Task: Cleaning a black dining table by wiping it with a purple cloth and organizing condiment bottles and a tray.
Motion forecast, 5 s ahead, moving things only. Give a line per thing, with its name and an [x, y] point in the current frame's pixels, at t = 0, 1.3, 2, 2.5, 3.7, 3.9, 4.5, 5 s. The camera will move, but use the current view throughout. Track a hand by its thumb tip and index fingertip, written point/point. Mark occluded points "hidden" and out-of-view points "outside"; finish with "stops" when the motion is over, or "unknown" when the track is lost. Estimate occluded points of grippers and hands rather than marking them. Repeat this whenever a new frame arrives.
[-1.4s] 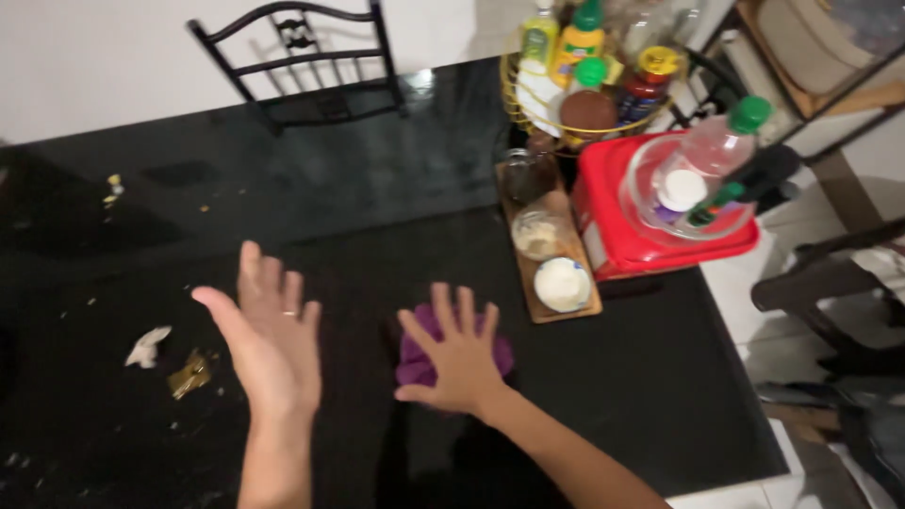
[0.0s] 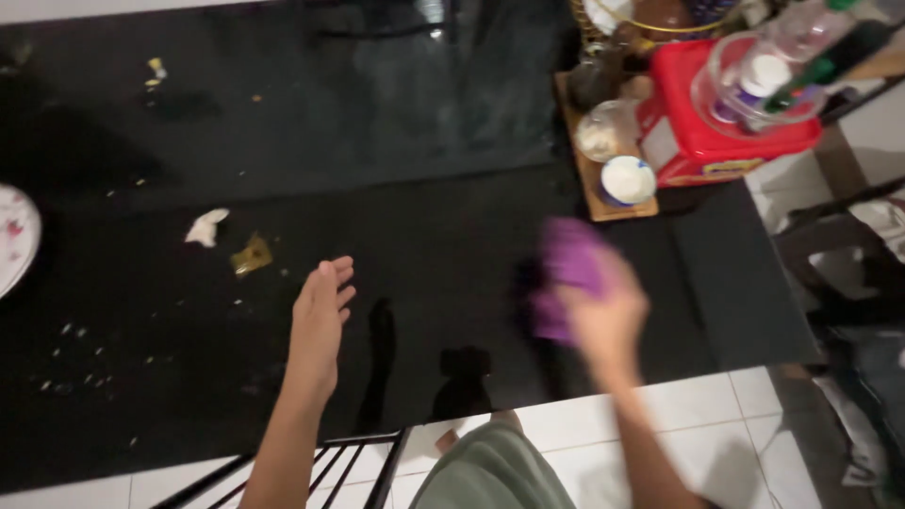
purple cloth: [570, 280] [309, 273] [515, 344] [186, 324] [501, 329] [427, 277] [412, 434] [111, 437]
left hand: [325, 265]/[347, 260] [100, 369]/[151, 344] outside/[69, 358] outside/[64, 339] [29, 288]/[89, 287] outside/[59, 285] [1, 288]/[64, 291] [3, 301]/[70, 301]
right hand: [568, 286]/[591, 248] [307, 288]/[305, 259] [496, 357]/[534, 336] [183, 329]/[221, 297] [490, 315]/[529, 315] [409, 271]/[449, 280] [395, 417]/[423, 412] [98, 435]/[125, 397]

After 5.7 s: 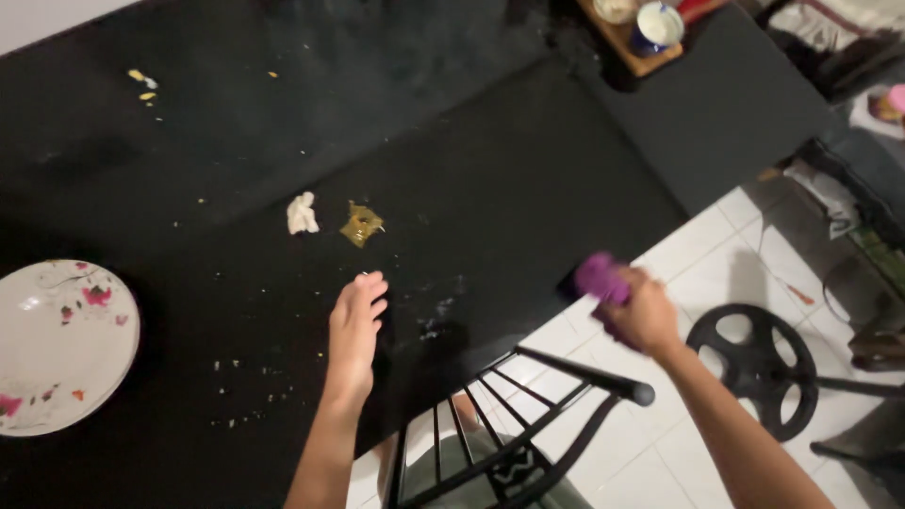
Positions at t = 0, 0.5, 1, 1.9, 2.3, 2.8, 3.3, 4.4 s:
purple cloth: [608, 290] [658, 270] [695, 234] [637, 212] [531, 279] [466, 321] [259, 353] [217, 496]
white plate with pink flowers: [45, 348] [45, 348] [45, 348] [45, 348] [45, 348] [45, 348] [45, 348] outside
left hand: [360, 279]/[378, 275] [414, 257]/[429, 253] [451, 239]/[461, 238] [340, 303]/[359, 291] [202, 375]/[241, 351] [85, 376]/[130, 355] [17, 404]/outside outside
right hand: [596, 310]/[602, 279] [644, 289]/[654, 252] [688, 236]/[683, 222] [626, 207]/[623, 180] [508, 287]/[539, 252] [455, 319]/[476, 282] [252, 360]/[276, 319] [210, 499]/[247, 477]

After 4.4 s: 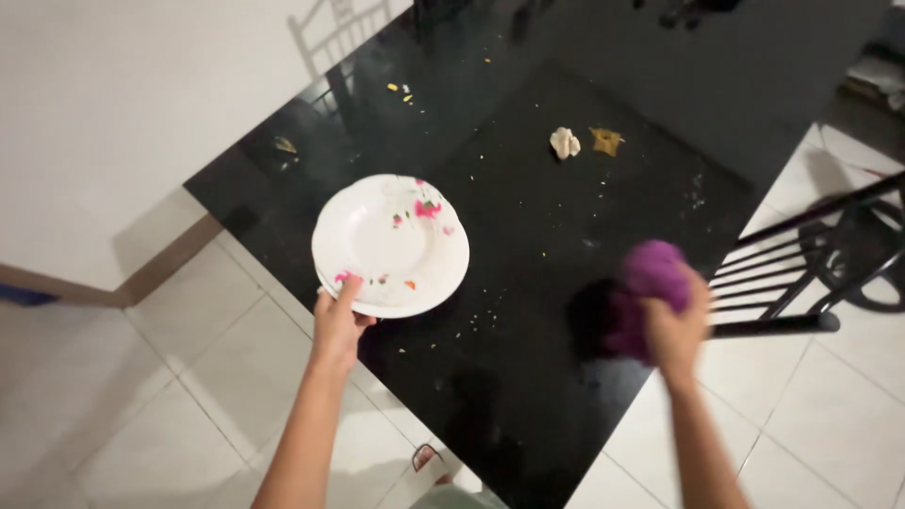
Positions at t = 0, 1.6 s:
purple cloth: [651, 294] [451, 196]
right hand: [650, 296]/[674, 266] [447, 200]/[479, 177]

